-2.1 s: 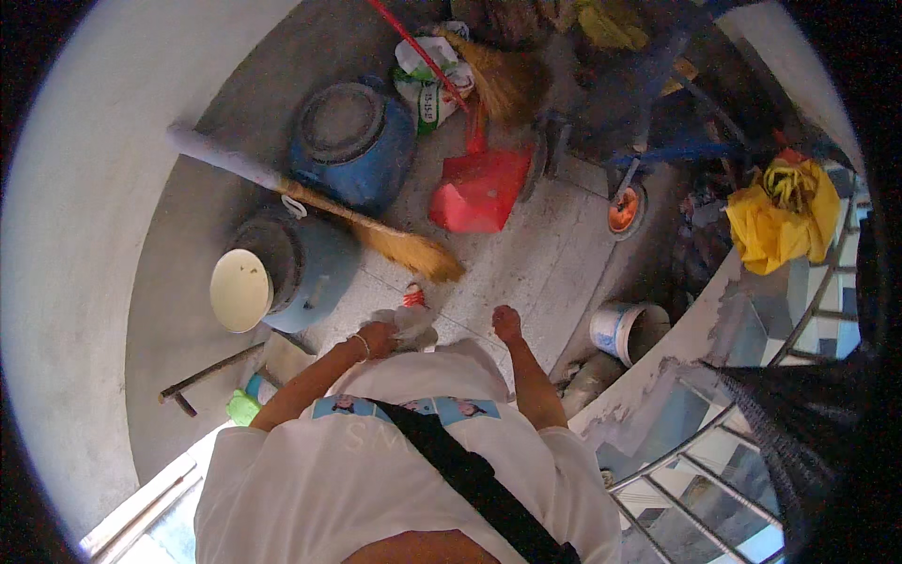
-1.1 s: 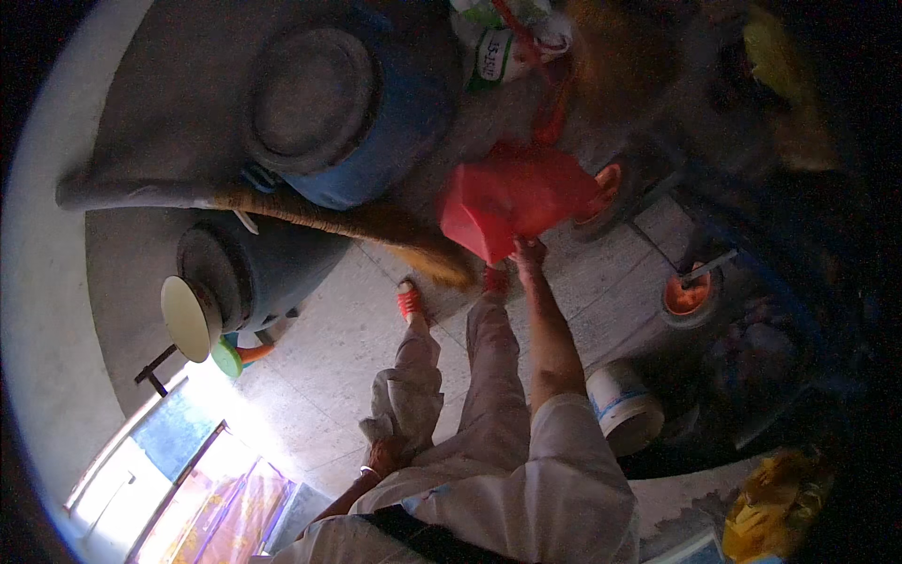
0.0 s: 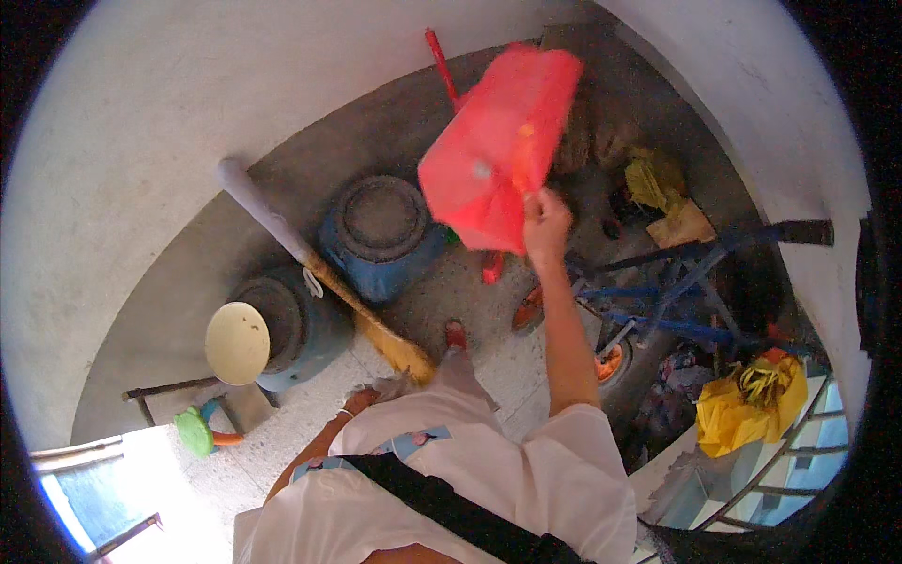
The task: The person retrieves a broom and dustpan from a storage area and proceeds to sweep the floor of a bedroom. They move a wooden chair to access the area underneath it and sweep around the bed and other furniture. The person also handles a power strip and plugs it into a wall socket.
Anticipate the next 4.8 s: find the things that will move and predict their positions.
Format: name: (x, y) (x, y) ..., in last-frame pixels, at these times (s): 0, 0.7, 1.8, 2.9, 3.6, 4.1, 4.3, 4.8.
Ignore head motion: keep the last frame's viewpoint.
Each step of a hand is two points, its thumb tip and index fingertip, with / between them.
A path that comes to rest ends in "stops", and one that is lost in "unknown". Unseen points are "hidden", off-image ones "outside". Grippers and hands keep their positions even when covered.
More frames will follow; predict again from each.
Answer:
red plastic bag: (499, 144) (532, 90) (474, 142) (446, 153) (446, 153) (446, 153) (446, 153) hidden
straw broom with gold-wrapped handle: (533, 204) (533, 204) (533, 204) (540, 223) (453, 333) (411, 344) (384, 342) (309, 432)
white cloth rag: (390, 386) (431, 320) (443, 312) (439, 318) (389, 455) (397, 501) (388, 498) (298, 522)
left hand: (381, 400)/(376, 394) (433, 335)/(426, 336) (450, 329)/(445, 335) (453, 335)/(448, 340) (409, 455)/(406, 457) (408, 507)/(410, 507) (391, 508)/(396, 508) (310, 526)/(317, 527)
right hand: (528, 197)/(532, 197) (530, 99)/(537, 99) (452, 161)/(455, 165) (510, 207)/(508, 217) (448, 307)/(427, 319) (380, 358)/(376, 373) (353, 364)/(356, 380) (286, 419)/(297, 424)

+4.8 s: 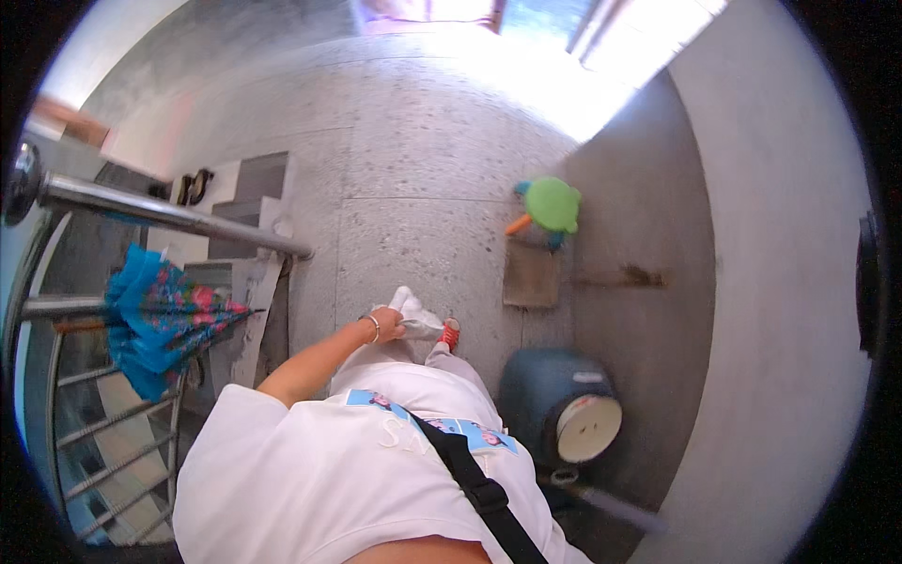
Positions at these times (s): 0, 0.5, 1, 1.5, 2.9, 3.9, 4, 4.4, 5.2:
straw broom with gold-wrapped handle: (463, 395) (426, 227) (388, 59) (293, 20) (191, 56) (142, 91) (140, 93) (128, 111) (118, 113)
white cloth rag: (413, 316) (378, 206) (316, 167) (280, 123) (192, 98) (137, 125) (136, 126) (129, 123) (118, 144)
left hand: (400, 333)/(393, 330) (379, 223)/(377, 225) (332, 172)/(329, 179) (285, 127)/(283, 140) (189, 97)/(189, 108) (138, 121)/(140, 127) (137, 122)/(139, 128) (127, 121)/(130, 126) (117, 141)/(120, 145)
right hand: (512, 407)/(499, 405) (491, 269)/(483, 279) (434, 64)/(435, 80) (341, 21)/(341, 23) (229, 34)/(234, 33) (168, 60)/(172, 57) (165, 62)/(170, 59) (152, 74)/(156, 72) (129, 80)/(128, 80)

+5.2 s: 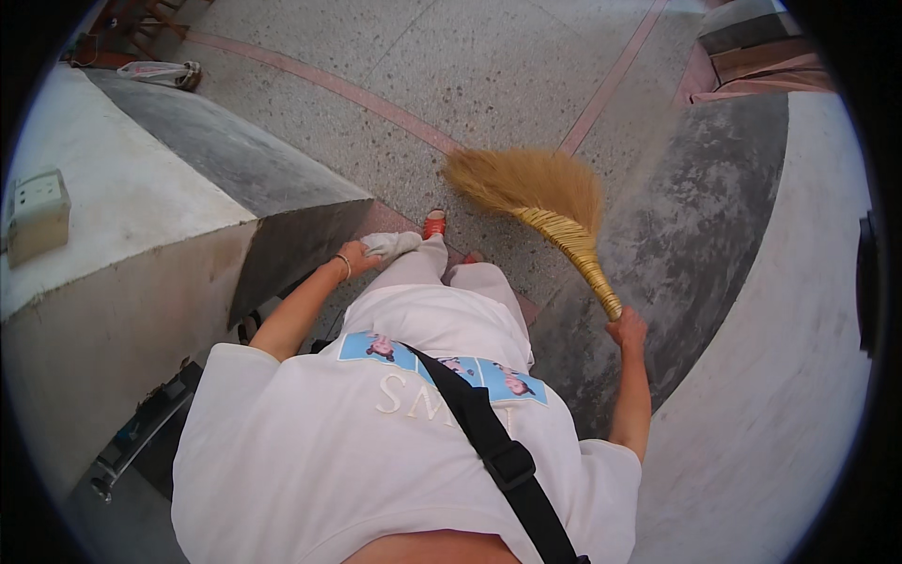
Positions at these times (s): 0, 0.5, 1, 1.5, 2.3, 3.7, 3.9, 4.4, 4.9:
straw broom with gold-wrapped handle: (564, 233) (587, 201) (596, 190) (594, 183) (663, 163) (507, 160) (531, 162) (423, 169) (408, 145)
white cloth rag: (390, 245) (395, 238) (405, 224) (414, 202) hidden (386, 247) (373, 259) (366, 272) (359, 252)
left hand: (380, 262)/(369, 260) (388, 255)/(373, 255) (405, 246)/(397, 246) (414, 221)/(407, 221) (405, 245)/(402, 246) (384, 266)/(376, 267) (379, 275)/(371, 278) (366, 288)/(359, 290) (359, 274)/(352, 279)
right hand: (613, 323)/(623, 316) (652, 274)/(658, 264) (665, 254)/(669, 242) (668, 251)/(673, 238) (721, 269)/(728, 261) (556, 237)/(553, 243) (568, 238)/(567, 242) (463, 211)/(466, 221) (450, 171)/(453, 185)

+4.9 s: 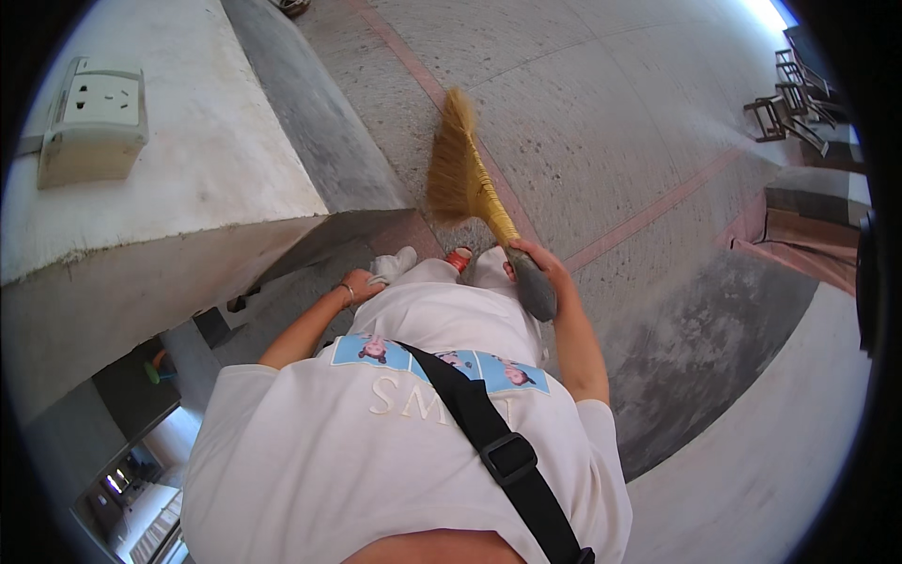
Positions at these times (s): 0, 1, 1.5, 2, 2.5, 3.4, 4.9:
straw broom with gold-wrapped handle: (485, 197) (520, 148) (522, 138) (589, 104) (599, 119) (621, 161) (711, 239)
white cloth rag: (392, 266) (399, 183) (414, 177) (414, 177) (410, 192) (431, 180) (579, 153)
left hand: (384, 288)/(374, 287) (385, 202)/(372, 208) (396, 196)/(387, 205) (400, 197)/(391, 207) (402, 199)/(392, 207) (418, 206)/(403, 209) (559, 156)/(546, 155)
right hand: (511, 240)/(507, 252) (572, 186)/(570, 199) (578, 177)/(578, 192) (647, 173)/(645, 182) (629, 182)/(627, 194) (631, 220)/(630, 224) (693, 293)/(687, 291)

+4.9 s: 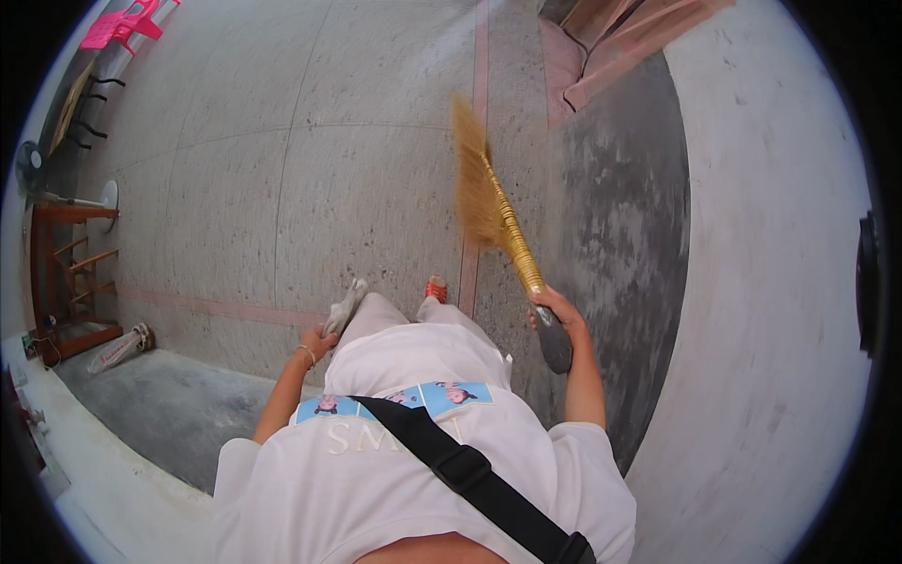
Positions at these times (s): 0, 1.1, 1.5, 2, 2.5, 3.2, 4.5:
straw broom with gold-wrapped handle: (503, 219) (532, 55) (560, 37) (578, 29) (592, 20) (635, 27) (701, 92)
white cloth rag: (345, 306) (376, 54) (461, 22) outside outside (703, 36) (729, 97)
pink mesh door curtain: (627, 39) (627, 39) (627, 39) (627, 39) outside (712, 50) (735, 76)
left hand: (335, 336)/(331, 338) (375, 62)/(373, 61) (454, 14)/(445, 14) outside outside (731, 54)/(750, 58) (742, 102)/(748, 113)
right hand: (531, 297)/(530, 289) (522, 95)/(524, 100) (564, 63)/(556, 70) (570, 47)/(569, 53) (580, 20)/(578, 33) outside/(611, 18) (687, 53)/(678, 63)

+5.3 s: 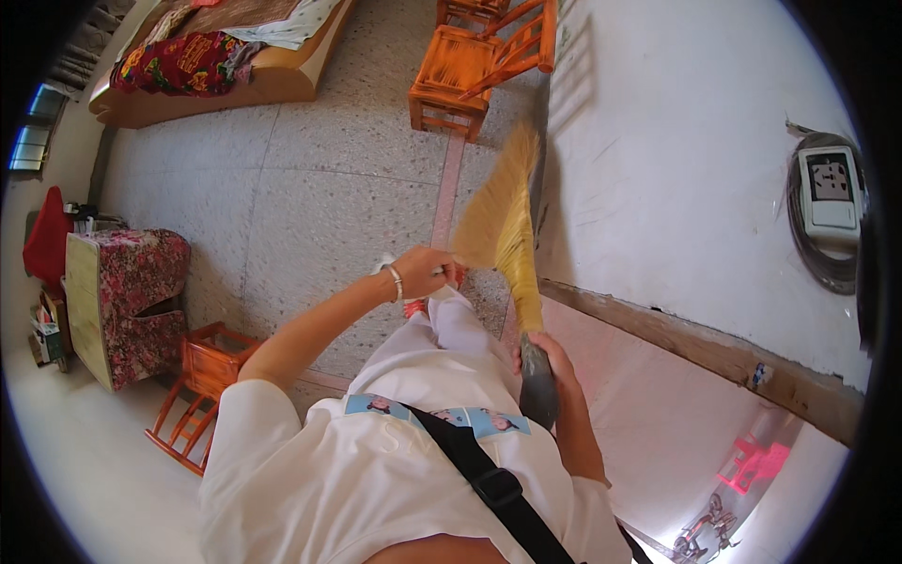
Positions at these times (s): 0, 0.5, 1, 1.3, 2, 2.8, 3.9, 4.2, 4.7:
straw broom with gold-wrapped handle: (516, 254) (528, 169) (520, 157) (514, 148) (525, 139) (528, 116) (486, 54) (485, 32) (531, 29)
white cloth rag: (423, 286) (388, 254) (390, 175) (403, 123) (523, 92) (368, 31) (201, 245) (210, 277) (261, 106)
orange wooden chair: (476, 70) (476, 70) (476, 70) (476, 70) (489, 57) (417, 27) (267, 177) (270, 186) (293, 93)
left hand: (443, 276)/(446, 276) (366, 253)/(370, 241) (377, 165)/(383, 161) (439, 98)/(441, 95) (563, 70)/(537, 69) (375, 9)/(376, 18) (228, 265)/(228, 246) (239, 282)/(235, 261) (269, 78)/(268, 78)
right hand: (534, 334)/(524, 341) (519, 200)/(521, 201) (527, 203)/(527, 204) (517, 196)/(519, 198) (538, 177)/(535, 181) (539, 160)/(539, 165) (501, 73)/(498, 88) (503, 46)/(501, 61) (550, 44)/(546, 56)

